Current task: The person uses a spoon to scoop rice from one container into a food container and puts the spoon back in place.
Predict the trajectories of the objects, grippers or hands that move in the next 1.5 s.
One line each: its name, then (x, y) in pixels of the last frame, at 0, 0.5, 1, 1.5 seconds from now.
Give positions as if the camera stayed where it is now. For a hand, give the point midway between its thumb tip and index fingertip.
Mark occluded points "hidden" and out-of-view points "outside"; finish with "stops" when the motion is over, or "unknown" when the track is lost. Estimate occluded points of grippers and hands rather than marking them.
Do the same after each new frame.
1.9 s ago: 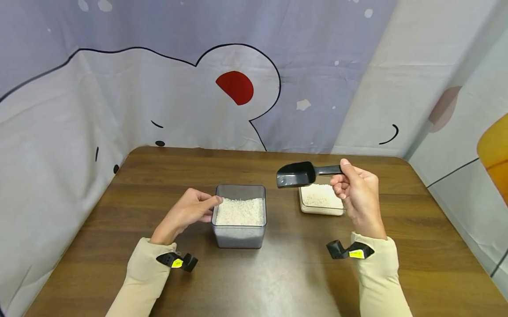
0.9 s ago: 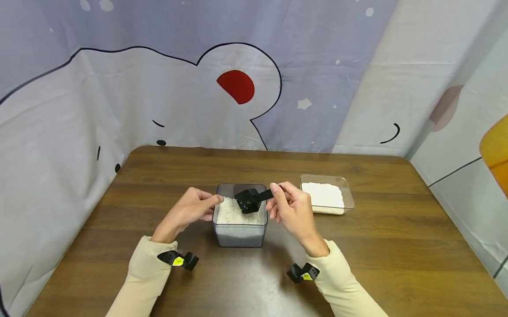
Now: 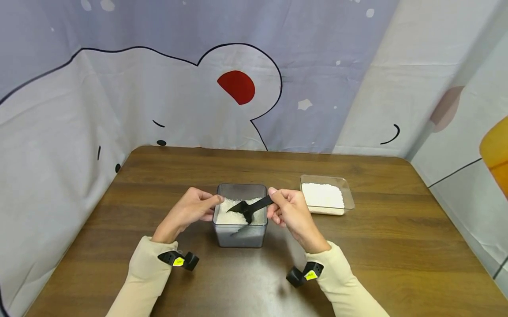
black plastic scoop: (249, 210) (251, 203) (256, 197) (274, 185)
right hand: (267, 198) (274, 190) (281, 186) (299, 178)

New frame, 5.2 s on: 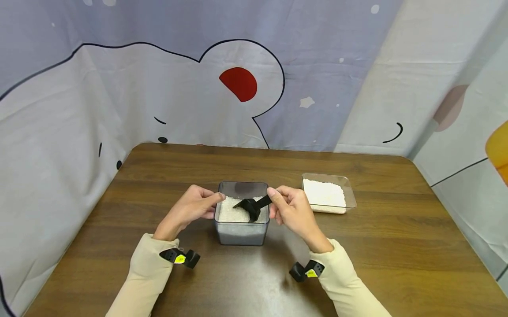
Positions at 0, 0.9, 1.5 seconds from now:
black plastic scoop: (253, 207) (254, 199) (260, 193)
right hand: (265, 197) (278, 187) (287, 184)

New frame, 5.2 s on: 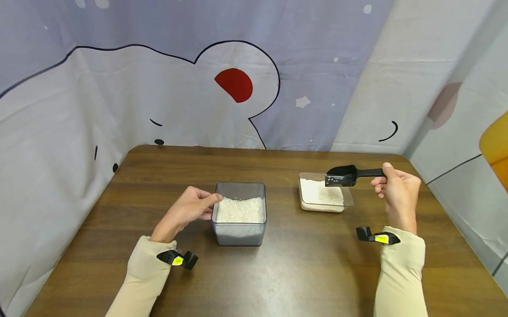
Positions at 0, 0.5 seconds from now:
black plastic scoop: (352, 174) (313, 173)
right hand: (375, 166) (340, 167)

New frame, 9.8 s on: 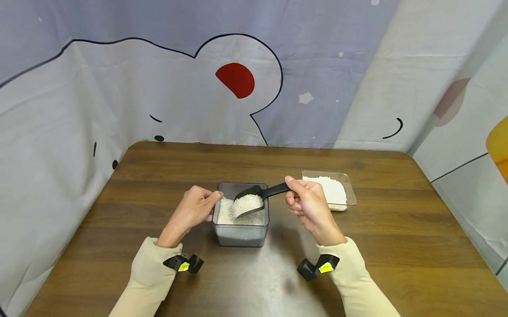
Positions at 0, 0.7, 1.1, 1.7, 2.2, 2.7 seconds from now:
black plastic scoop: (260, 195) (267, 187) (303, 173) (357, 170) (370, 181) (372, 180)
right hand: (286, 186) (299, 180) (333, 168) (387, 171) (394, 175) (395, 173)

